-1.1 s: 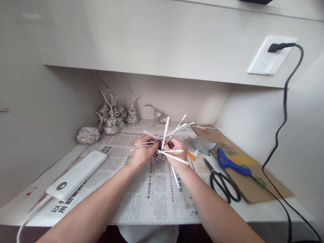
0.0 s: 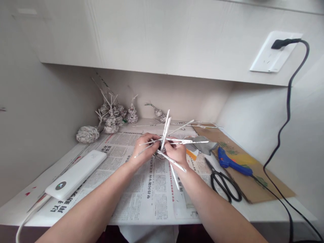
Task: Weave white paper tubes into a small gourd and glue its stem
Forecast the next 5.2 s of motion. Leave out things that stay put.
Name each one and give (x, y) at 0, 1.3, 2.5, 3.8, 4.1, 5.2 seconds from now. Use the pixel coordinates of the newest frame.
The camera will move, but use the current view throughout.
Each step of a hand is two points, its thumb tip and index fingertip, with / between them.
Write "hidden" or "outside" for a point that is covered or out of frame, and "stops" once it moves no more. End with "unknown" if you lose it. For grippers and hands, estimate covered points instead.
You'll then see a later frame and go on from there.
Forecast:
right hand: (164, 140)/(163, 140) (163, 142)/(163, 142) (164, 141)/(163, 141) (162, 140)/(160, 139) (160, 146)/(158, 140) (165, 137)/(165, 142)

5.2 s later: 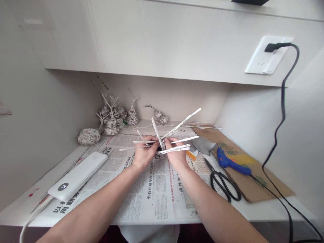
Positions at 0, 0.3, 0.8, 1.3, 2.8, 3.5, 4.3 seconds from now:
right hand: (165, 138)/(164, 143) (162, 141)/(162, 141) (163, 140)/(164, 139) (162, 142)/(161, 141) (165, 142)/(165, 144) (163, 145)/(162, 146) (164, 140)/(166, 143)

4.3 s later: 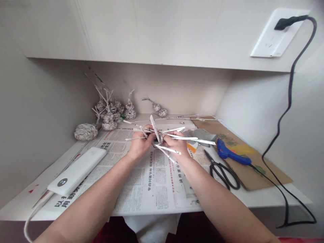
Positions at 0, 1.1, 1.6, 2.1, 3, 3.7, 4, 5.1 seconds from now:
partly woven paper gourd with protruding white tubes: (158, 140) (163, 136) (162, 137) (164, 135) (158, 140) stops
left hand: (156, 133)/(157, 133) (165, 140)/(158, 124) (155, 131)/(160, 127) (161, 136)/(161, 129) (154, 135)/(158, 136) (157, 136)/(158, 137) (158, 137)/(162, 133) (158, 133)/(159, 132)
right hand: (163, 133)/(165, 135) (167, 129)/(169, 129) (169, 132)/(169, 128) (169, 128)/(169, 130) (163, 136)/(160, 138) (162, 137)/(160, 139) (163, 135)/(162, 137) (163, 133)/(165, 134)

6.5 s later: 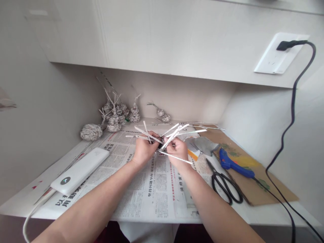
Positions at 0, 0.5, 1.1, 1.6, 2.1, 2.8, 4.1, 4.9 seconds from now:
right hand: (165, 140)/(162, 142) (165, 140)/(165, 140) (167, 137)/(168, 141) (168, 139)/(170, 141) (167, 140)/(167, 139) (165, 142)/(163, 139) (163, 141)/(164, 141) (163, 144)/(163, 142)

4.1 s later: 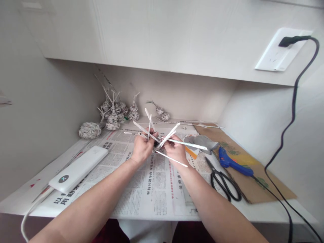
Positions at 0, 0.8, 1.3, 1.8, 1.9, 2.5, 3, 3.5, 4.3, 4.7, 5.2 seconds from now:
partly woven paper gourd with protruding white tubes: (157, 144) (160, 144) (165, 147) (163, 149) (163, 149) (160, 146) (163, 144) (163, 145) (163, 144) (163, 144) (166, 145)
left hand: (157, 133)/(155, 136) (159, 136)/(159, 137) (163, 142)/(165, 136) (163, 141)/(163, 136) (163, 141)/(163, 136) (159, 137)/(158, 135) (162, 136)/(159, 136) (163, 139)/(161, 140) (162, 140)/(160, 140) (163, 139)/(162, 139) (163, 140)/(164, 139)
right hand: (162, 139)/(162, 139) (161, 142)/(161, 140) (169, 136)/(170, 139) (167, 139)/(166, 140) (166, 140)/(165, 141) (165, 135)/(165, 134) (165, 138)/(169, 137) (167, 142)/(168, 143) (166, 138)/(167, 135) (167, 138)/(168, 139) (170, 133)/(170, 133)

